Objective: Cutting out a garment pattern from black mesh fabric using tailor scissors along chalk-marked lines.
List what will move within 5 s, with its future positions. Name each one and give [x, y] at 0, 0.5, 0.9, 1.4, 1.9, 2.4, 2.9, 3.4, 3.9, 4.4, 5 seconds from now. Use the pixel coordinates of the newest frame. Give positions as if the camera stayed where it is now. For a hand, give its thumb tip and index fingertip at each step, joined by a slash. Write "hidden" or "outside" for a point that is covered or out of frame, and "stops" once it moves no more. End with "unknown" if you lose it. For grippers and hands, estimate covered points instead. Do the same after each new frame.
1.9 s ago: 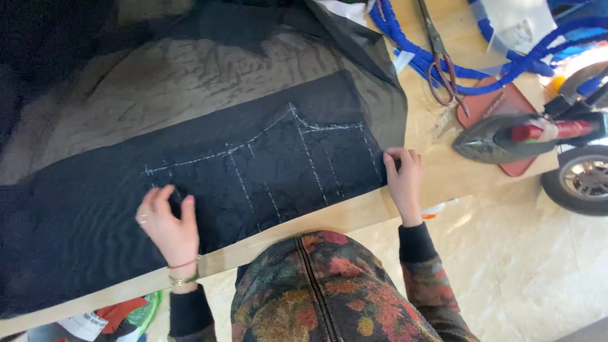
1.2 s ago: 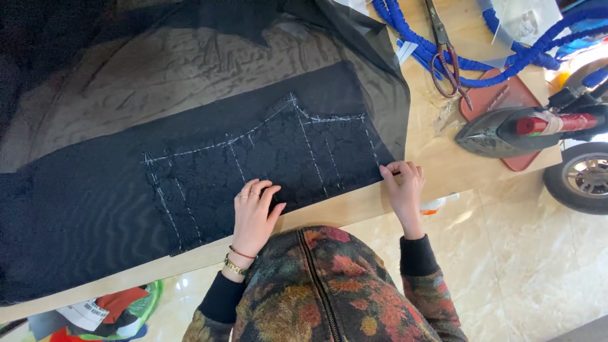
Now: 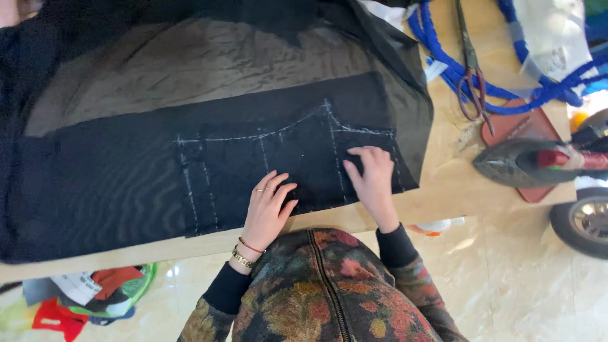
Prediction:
left hand: [296, 199]/[295, 186] [224, 190]/[215, 185] [197, 140]/[189, 130] [193, 127]/[185, 127] [195, 126]/[188, 125] [191, 127]/[183, 121] [186, 171]/[167, 177] [188, 172]/[172, 172] [175, 173]/[159, 168] [174, 175]/[160, 170] [179, 173]/[160, 169]
right hand: [347, 162]/[351, 152] [325, 164]/[327, 151] [325, 163]/[326, 151] [327, 161]/[329, 148] [310, 160]/[310, 144] [318, 135]/[322, 118] [341, 171]/[343, 157] [394, 168]/[398, 160] [419, 169]/[418, 164] [418, 169]/[419, 165] [351, 163]/[356, 149]

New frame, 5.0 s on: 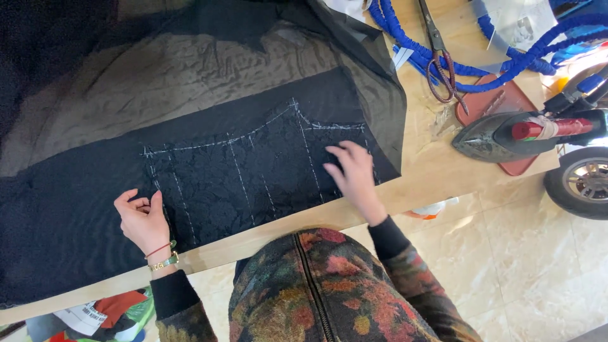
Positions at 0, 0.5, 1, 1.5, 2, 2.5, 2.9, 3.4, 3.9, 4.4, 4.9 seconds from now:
tailor scissors with reddish-brown handles: [437, 46] [437, 46] [437, 46] [437, 46] [437, 46] [437, 46] [437, 46] [437, 46] [437, 46] [438, 47] [470, 196]
left hand: [156, 196]/[135, 194] [156, 196]/[134, 193] [152, 219]/[141, 212] [145, 243]/[147, 235] [177, 247]/[159, 235] [153, 160]/[146, 145] [146, 159]/[129, 149] [237, 219]/[229, 201] [341, 215]/[338, 203] [354, 207]/[353, 197] [358, 207]/[360, 195]
right hand: [327, 163]/[329, 149] [355, 146]/[360, 130] [393, 173]/[397, 166] [290, 187]/[289, 179] [260, 199]/[259, 191] [259, 202]/[259, 194] [267, 203]/[268, 195] [337, 198]/[341, 191] [433, 98]/[444, 86] [444, 89]/[457, 67] [460, 228]/[449, 197]

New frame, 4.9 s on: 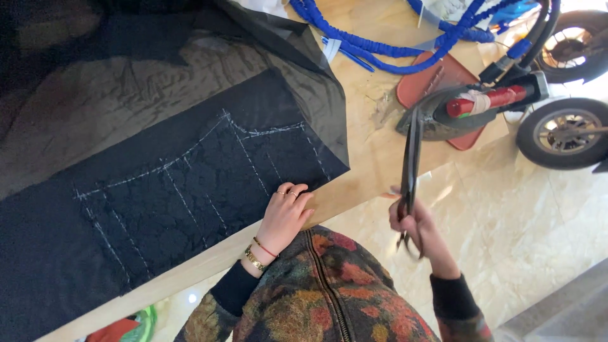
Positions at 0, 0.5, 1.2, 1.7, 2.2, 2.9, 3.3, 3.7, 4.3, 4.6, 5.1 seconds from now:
tailor scissors with reddish-brown handles: [409, 185] [375, 246] [357, 230] [355, 236] stops
left hand: [311, 209]/[312, 196] [310, 216]/[312, 201] [306, 218]/[308, 204] [308, 218]/[312, 201] [317, 214]/[325, 189] [318, 214]/[324, 189] [318, 213]/[326, 188] [318, 213]/[325, 187] [319, 212]/[327, 185] [318, 214]/[327, 187] [305, 167]/[301, 148]
right hand: [403, 220]/[394, 187] [393, 258]/[363, 260] [369, 240]/[347, 229] [358, 242]/[348, 233] [363, 245]/[349, 233] [356, 238]/[349, 227] [363, 245]/[345, 234] stops

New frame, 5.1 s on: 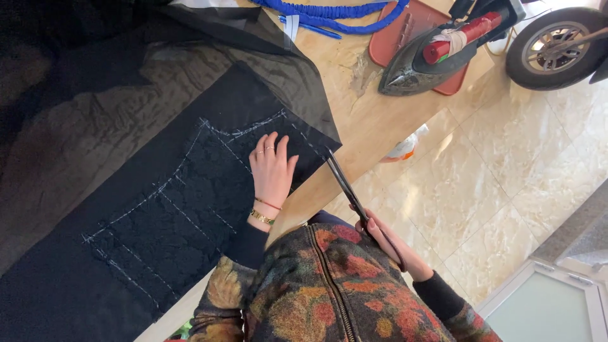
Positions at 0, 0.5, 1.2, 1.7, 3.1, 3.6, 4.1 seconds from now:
tailor scissors with reddish-brown handles: [361, 211] [362, 204] [366, 204] [367, 205] [341, 171] [332, 163] [329, 163]
left hand: [296, 156]/[286, 138] [300, 162]/[294, 147] [327, 172]/[324, 164] [324, 158]/[320, 164] [326, 167]/[318, 172] stops
right hand: [368, 217]/[350, 215] [370, 212]/[352, 202] [380, 207]/[353, 211] [376, 210]/[359, 221] [340, 175]/[348, 193] [334, 164]/[337, 180] [328, 163]/[336, 178]

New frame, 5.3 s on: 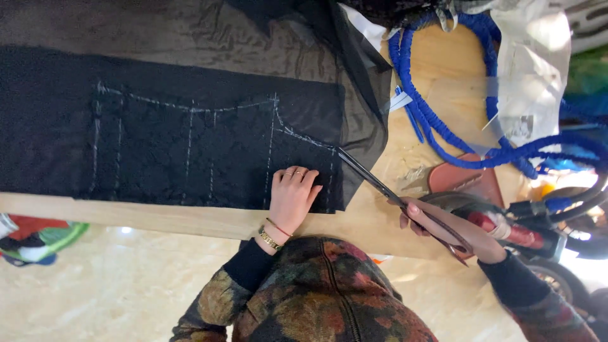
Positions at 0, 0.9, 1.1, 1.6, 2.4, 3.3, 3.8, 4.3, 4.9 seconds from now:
tailor scissors with reddish-brown handles: [397, 200] [407, 159] [403, 162] [391, 165] [389, 167] [382, 162] [381, 164] [382, 166] [402, 167]
left hand: [322, 186]/[317, 173] [323, 188]/[320, 169] [330, 178]/[325, 154] [328, 173]/[317, 146] [325, 172]/[314, 146] [322, 169]/[309, 143] [323, 169]/[308, 143] [322, 168]/[309, 143] [327, 168]/[316, 147]
right hand: [411, 200]/[402, 228] [433, 166]/[410, 161] [424, 168]/[397, 163] [406, 171]/[385, 178] [402, 169]/[379, 165] [391, 163]/[389, 182] [387, 164]/[388, 181] [388, 166]/[376, 181] [417, 175]/[395, 171]

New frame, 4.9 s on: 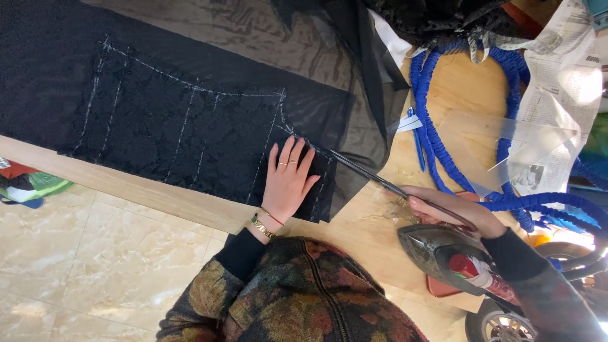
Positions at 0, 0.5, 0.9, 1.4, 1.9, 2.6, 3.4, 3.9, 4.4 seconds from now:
tailor scissors with reddish-brown handles: [396, 190] [416, 190] [412, 196] [383, 187] [365, 179] [359, 181] [354, 178] [346, 177] [343, 180]
left hand: [320, 174]/[314, 150] [333, 162]/[321, 160] [327, 159]/[321, 163] [313, 166]/[311, 166] [313, 169]/[311, 167] [315, 168]/[312, 166] [309, 173]/[307, 171] [306, 172]/[304, 171] [302, 173]/[301, 171]
right hand: [409, 202]/[388, 192] [426, 206]/[410, 186] [421, 211]/[399, 193] [394, 188]/[379, 211] [373, 177]/[364, 200] [370, 186]/[350, 187] [361, 180]/[354, 197] [353, 181]/[345, 196] [351, 183]/[340, 196]

